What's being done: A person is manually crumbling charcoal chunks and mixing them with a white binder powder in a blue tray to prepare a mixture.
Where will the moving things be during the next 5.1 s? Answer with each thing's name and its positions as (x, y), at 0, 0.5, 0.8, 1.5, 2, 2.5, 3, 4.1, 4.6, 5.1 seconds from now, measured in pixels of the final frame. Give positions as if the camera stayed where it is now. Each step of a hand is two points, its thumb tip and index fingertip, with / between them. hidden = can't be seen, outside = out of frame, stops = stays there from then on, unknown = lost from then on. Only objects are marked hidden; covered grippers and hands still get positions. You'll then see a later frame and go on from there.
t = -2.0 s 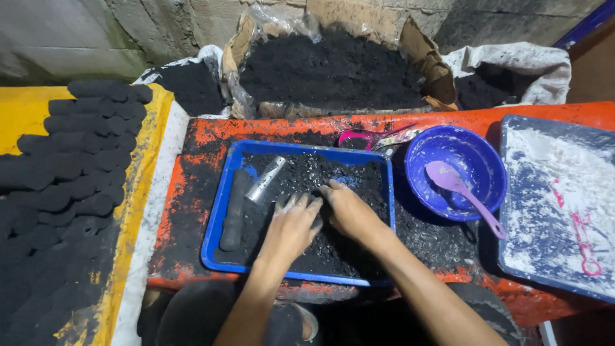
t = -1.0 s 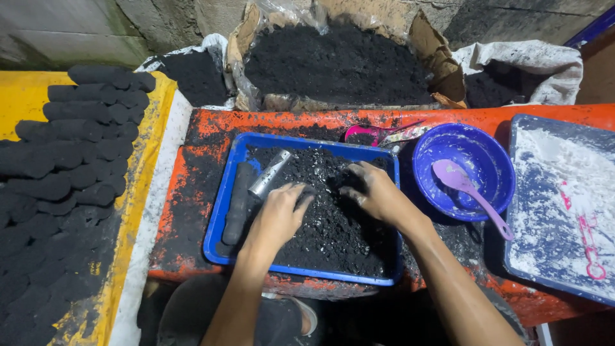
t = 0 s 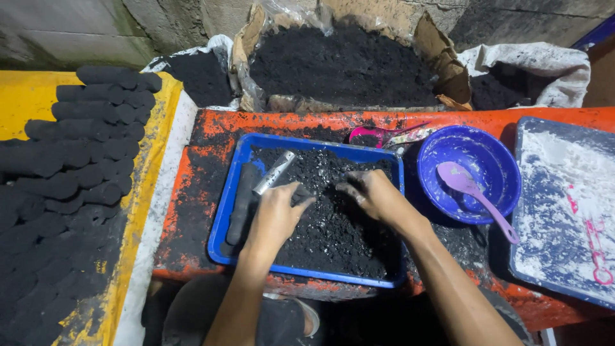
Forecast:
left hand: (310, 201)/(305, 192) (306, 201)/(301, 181) (302, 198)/(297, 185) (305, 198)/(297, 182) (306, 198)/(298, 182) (304, 199)/(296, 183) (312, 197)/(303, 182) (308, 181)/(296, 178) (299, 181)/(287, 170) (299, 206)/(285, 187)
right hand: (340, 189)/(338, 180) (336, 214)/(332, 183) (334, 210)/(327, 185) (316, 205)/(322, 169) (321, 200)/(321, 173) (323, 192)/(319, 184) (345, 162)/(339, 167) (342, 208)/(336, 176) (329, 214)/(315, 189) (347, 196)/(345, 177)

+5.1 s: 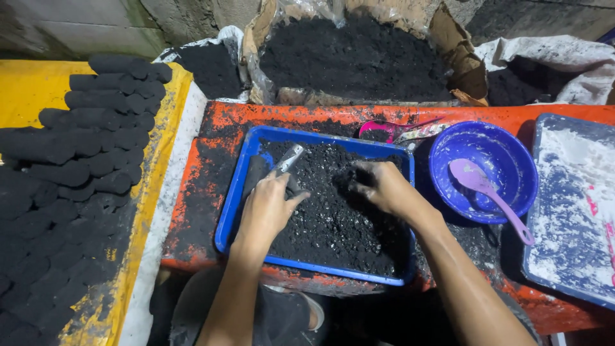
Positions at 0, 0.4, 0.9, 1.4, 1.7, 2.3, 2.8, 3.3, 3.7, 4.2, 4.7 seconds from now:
left hand: (305, 199)/(292, 181) (303, 195)/(295, 178) (317, 214)/(323, 179) (324, 239)/(315, 180) (311, 220)/(316, 187) (313, 201)/(303, 179) (323, 190)/(313, 189) (319, 191)/(311, 176) (321, 190)/(309, 182) (319, 195)/(311, 182) (319, 184)/(308, 171)
right hand: (354, 190)/(353, 172) (363, 183)/(361, 162) (350, 219)/(333, 177) (385, 237)/(354, 185) (359, 215)/(344, 176) (383, 220)/(365, 185) (343, 203)/(347, 184) (341, 202)/(337, 182) (341, 194)/(338, 179) (351, 189)/(344, 174) (347, 186)/(343, 168)

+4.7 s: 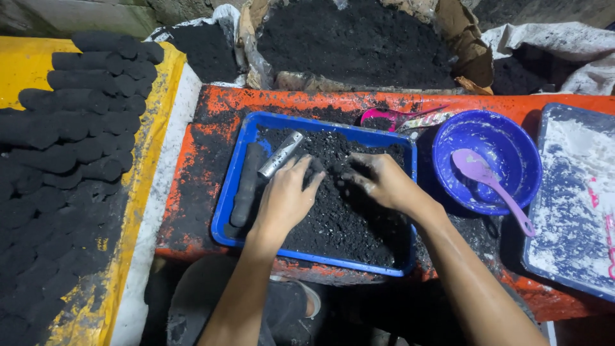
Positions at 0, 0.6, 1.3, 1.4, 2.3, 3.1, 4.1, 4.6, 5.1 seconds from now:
left hand: (322, 173)/(309, 160) (322, 183)/(313, 165) (320, 186)/(315, 167) (326, 186)/(321, 165) (323, 182)/(312, 170) (324, 184)/(322, 171) (320, 196)/(315, 175) (319, 188)/(315, 168) (345, 219)/(326, 163)
right hand: (351, 175)/(346, 157) (335, 177)/(331, 157) (344, 157)/(340, 155) (340, 162)/(335, 162) (358, 183)/(349, 154) (349, 184)/(350, 167) (347, 193)/(341, 173) (355, 187)/(352, 158) (384, 211)/(357, 156)

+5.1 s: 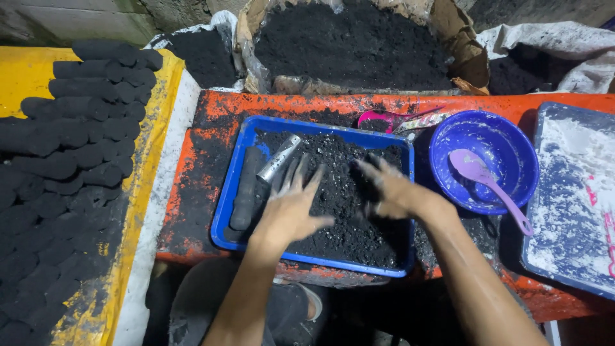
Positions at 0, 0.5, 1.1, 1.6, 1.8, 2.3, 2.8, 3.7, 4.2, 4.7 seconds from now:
left hand: (342, 220)/(323, 165) (316, 198)/(313, 163) (316, 185)/(299, 167) (315, 182)/(300, 165) (316, 184)/(300, 163) (327, 198)/(316, 166) (350, 183)/(320, 161) (325, 167)/(312, 146) (323, 182)/(323, 190) (311, 183)/(301, 162)
right hand: (381, 211)/(355, 157) (334, 197)/(332, 157) (340, 222)/(340, 171) (350, 233)/(339, 191) (343, 235)/(339, 197) (346, 191)/(349, 161) (346, 235)/(334, 170) (361, 184)/(354, 151) (354, 190)/(360, 177) (321, 181)/(318, 139)

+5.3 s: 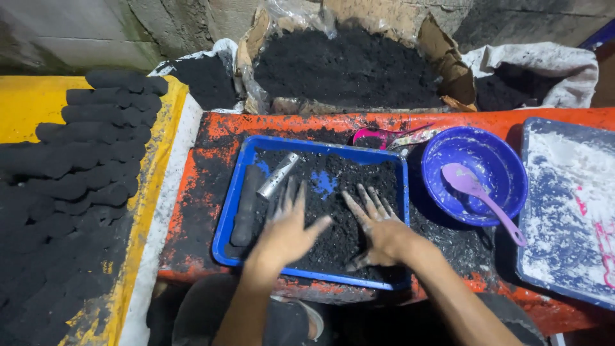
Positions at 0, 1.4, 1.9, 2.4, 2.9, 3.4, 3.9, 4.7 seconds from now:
left hand: (333, 216)/(305, 185) (330, 191)/(313, 175) (321, 198)/(315, 198) (317, 209)/(311, 183) (321, 194)/(308, 191) (316, 193)/(302, 172) (352, 238)/(338, 190) (314, 199)/(304, 181)
right hand: (352, 270)/(341, 196) (351, 199)/(357, 158) (355, 211)/(352, 193) (362, 200)/(361, 180) (352, 195)/(354, 164) (334, 215)/(328, 197) (356, 192)/(357, 182) (374, 198)/(374, 186)

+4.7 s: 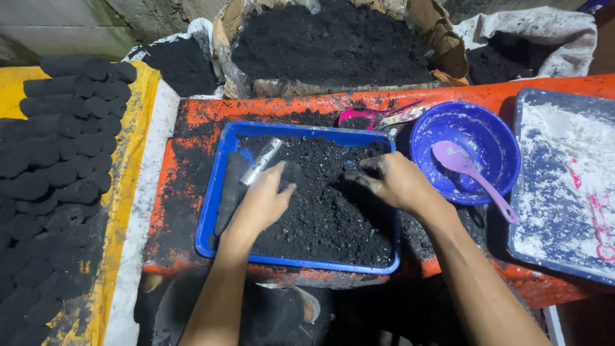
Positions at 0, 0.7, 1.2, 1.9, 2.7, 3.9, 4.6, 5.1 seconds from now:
left hand: (296, 184)/(286, 166) (297, 185)/(290, 170) (290, 190)/(283, 166) (281, 223)/(288, 199) (283, 212)/(287, 195) (290, 203)/(289, 170) (290, 203)/(284, 180) (288, 198)/(281, 176)
right hand: (360, 181)/(360, 168) (378, 215)/(385, 208) (361, 207)/(370, 199) (355, 199)/(351, 183) (314, 216)/(304, 208) (337, 205)/(321, 161) (351, 194)/(339, 169) (381, 214)/(365, 184)

